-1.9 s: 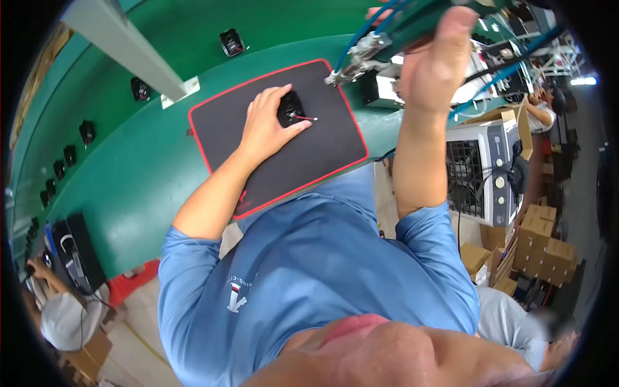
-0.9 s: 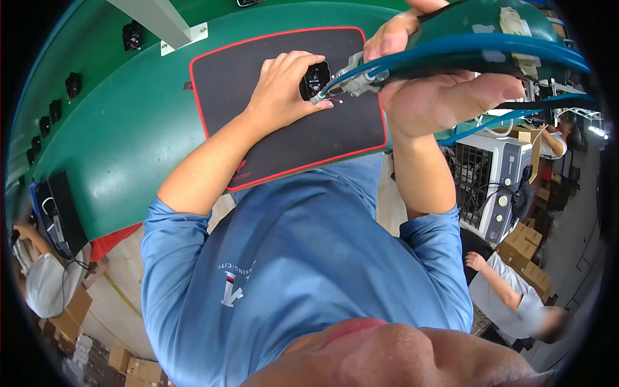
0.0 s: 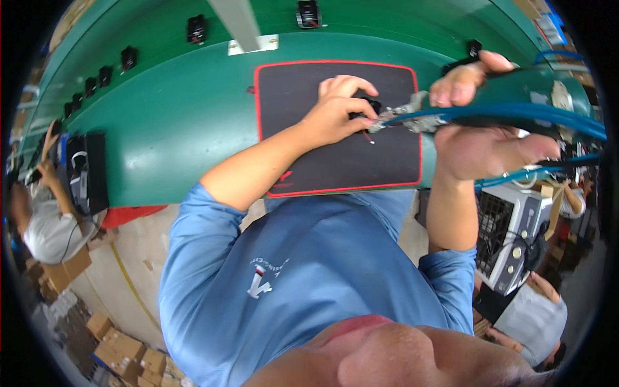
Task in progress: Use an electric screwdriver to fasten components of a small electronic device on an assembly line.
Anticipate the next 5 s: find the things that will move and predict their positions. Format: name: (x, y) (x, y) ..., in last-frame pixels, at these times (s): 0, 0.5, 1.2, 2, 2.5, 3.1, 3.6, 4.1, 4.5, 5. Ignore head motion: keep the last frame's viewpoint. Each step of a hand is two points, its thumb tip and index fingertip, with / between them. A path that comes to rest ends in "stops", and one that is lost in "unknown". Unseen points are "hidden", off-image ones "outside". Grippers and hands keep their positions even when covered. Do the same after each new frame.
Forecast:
green electric screwdriver with blue hoses: (498, 102) (504, 101) (495, 110) (490, 106) (507, 104) (482, 91) (485, 92) (501, 100) (503, 96) (495, 93)
small black electronic device: (364, 106) (361, 114) (365, 115) (364, 114) (364, 116) (364, 118) (365, 119) (360, 107) (360, 107) (360, 115)
left hand: (369, 127)/(369, 119) (361, 149)/(379, 92) (372, 141)/(381, 94) (372, 141)/(377, 95) (371, 141)/(375, 95) (374, 142)/(377, 95) (371, 146)/(378, 96) (361, 124)/(369, 115) (363, 123)/(367, 119) (368, 136)/(383, 95)
right hand: (551, 186)/(485, 50) (571, 169)/(483, 43) (518, 167)/(444, 80) (537, 177)/(457, 62) (571, 194)/(510, 55) (541, 167)/(457, 42) (550, 156)/(456, 38) (576, 164)/(483, 39) (570, 155)/(473, 37) (561, 160)/(466, 37)

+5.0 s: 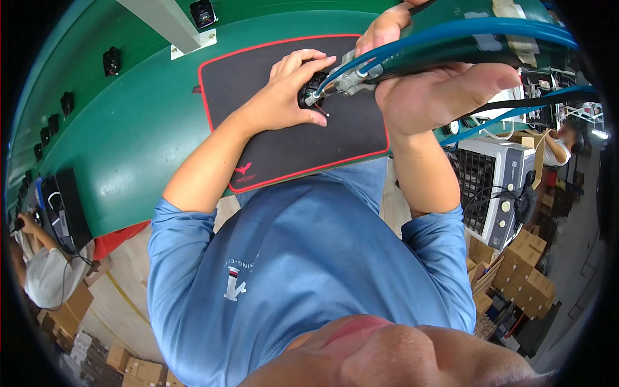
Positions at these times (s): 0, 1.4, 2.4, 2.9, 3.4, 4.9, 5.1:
green electric screwdriver with blue hoses: (450, 39) (425, 39) (442, 82) (456, 82) (453, 78) (446, 56) (445, 59)
small black electronic device: (312, 92) (316, 94) (241, 4) outside outside hidden hidden
small black electronic device: (202, 14) (202, 14) (202, 14) (236, 8) (269, 5) (310, 104) (309, 104)
left hand: (326, 111)/(333, 67) (328, 118)/(328, 68) (242, 7)/outside (211, 13)/(207, 4) (256, 15)/outside (319, 122)/(325, 76) (321, 123)/(325, 75)
right hand: (541, 105)/outside (505, 110)/outside (470, 112)/(402, 49) (479, 111)/(415, 47) (476, 107)/(412, 48) (536, 118)/(402, 3) (538, 134)/(409, 5)

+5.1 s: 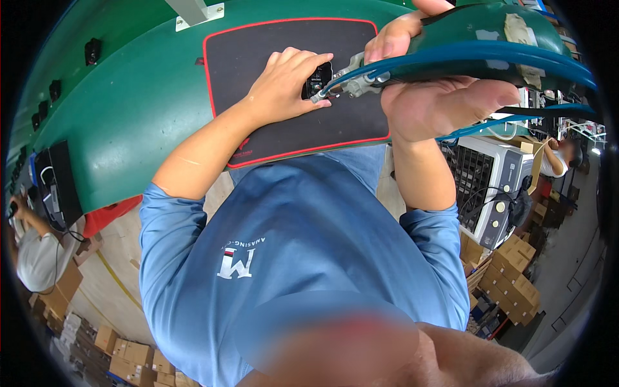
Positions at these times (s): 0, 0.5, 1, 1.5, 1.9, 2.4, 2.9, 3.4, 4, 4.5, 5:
green electric screwdriver with blue hoses: (459, 50) (458, 51) (453, 50) (482, 47) (455, 33) (456, 29) (439, 34) (443, 37) (432, 30) (431, 26) (427, 25)
right hand: (544, 135)/outside (496, 109)/(396, 32) (493, 114)/(394, 36) (565, 128)/outside (546, 109)/outside (544, 97)/outside (521, 106)/outside (528, 109)/outside (518, 111)/outside (519, 114)/outside (517, 107)/outside

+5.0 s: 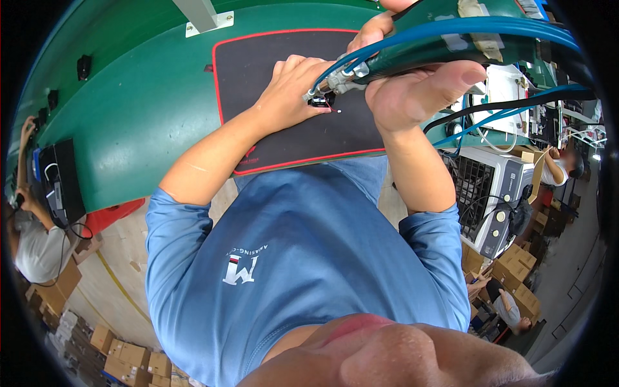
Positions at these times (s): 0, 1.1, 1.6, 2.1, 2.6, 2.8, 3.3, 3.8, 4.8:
green electric screwdriver with blue hoses: (430, 39) (437, 37) (435, 36) (435, 39) (436, 40) (437, 40) (435, 51) (538, 62) (487, 1)
small black electronic device: (321, 93) (322, 93) (320, 91) (321, 92) (321, 91) (322, 90) (320, 87) (320, 81) outside
left hand: (325, 110)/(337, 64) (326, 111)/(335, 66) (327, 113)/(331, 61) (329, 113)/(330, 60) (330, 112)/(329, 59) (331, 111)/(329, 59) (331, 109)/(329, 60) (331, 103)/(328, 52) (247, 2)/outside
right hand: (514, 116)/outside (523, 115)/outside (521, 117)/outside (519, 124)/outside (522, 120)/outside (514, 119)/outside (488, 124)/(382, 12) unknown

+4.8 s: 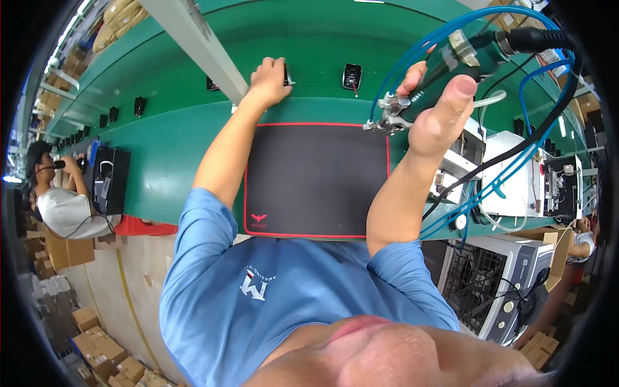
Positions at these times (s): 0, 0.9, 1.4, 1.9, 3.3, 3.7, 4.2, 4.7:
green electric screwdriver with blue hoses: (447, 73) (435, 71) (407, 114) (407, 124) (422, 119) (415, 117) (433, 121) (436, 122)
small black electronic device: (283, 74) (209, 113) stops
small black electronic device: (352, 76) (327, 144) (321, 158) (323, 160) (325, 162) (322, 162) (328, 162) (332, 158)
left hand: (289, 86)/(281, 57) (338, 168)/(336, 124) (335, 182)/(336, 138) (338, 183)/(339, 141) (336, 198)/(350, 143) (338, 184)/(349, 157) (332, 195)/(350, 146) (343, 177)/(358, 148)
right hand: (464, 80)/(432, 45) (453, 75)/(419, 40) (503, 141)/(385, 56) (488, 178)/(383, 78) (525, 169)/(396, 65) (521, 170)/(385, 67) (519, 185)/(409, 71) (509, 127)/(421, 70)

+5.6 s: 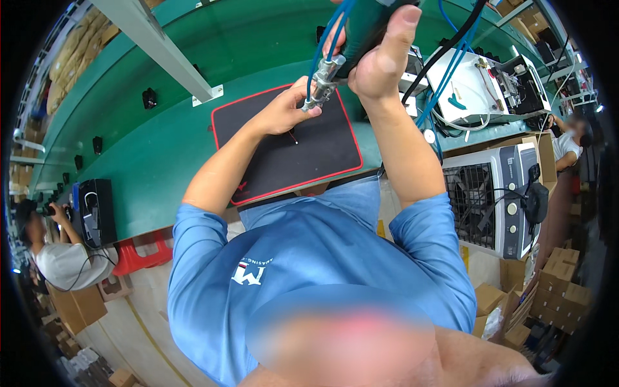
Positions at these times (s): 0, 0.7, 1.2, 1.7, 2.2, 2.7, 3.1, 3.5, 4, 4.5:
green electric screwdriver with blue hoses: (363, 27) (375, 24) (377, 25) (381, 22) (367, 29) (370, 24) (360, 25) (371, 26) (374, 50) (353, 34)
left hand: (320, 114)/(321, 102) (327, 114)/(324, 101) (328, 110)/(325, 102) (324, 111)/(324, 103) (326, 111)/(325, 102) (317, 112)/(316, 84) (327, 110)/(321, 100) (325, 102)/(322, 97) (286, 113)/(293, 90) (302, 147)/(293, 100)
right hand: (417, 12)/(333, 5) (434, 17)/outside (434, 20)/outside (437, 15)/outside (416, 14)/(343, 6) (427, 16)/outside (414, 18)/(350, 2) (407, 20)/(351, 7) (407, 53)/(347, 39) (410, 25)/(328, 22)

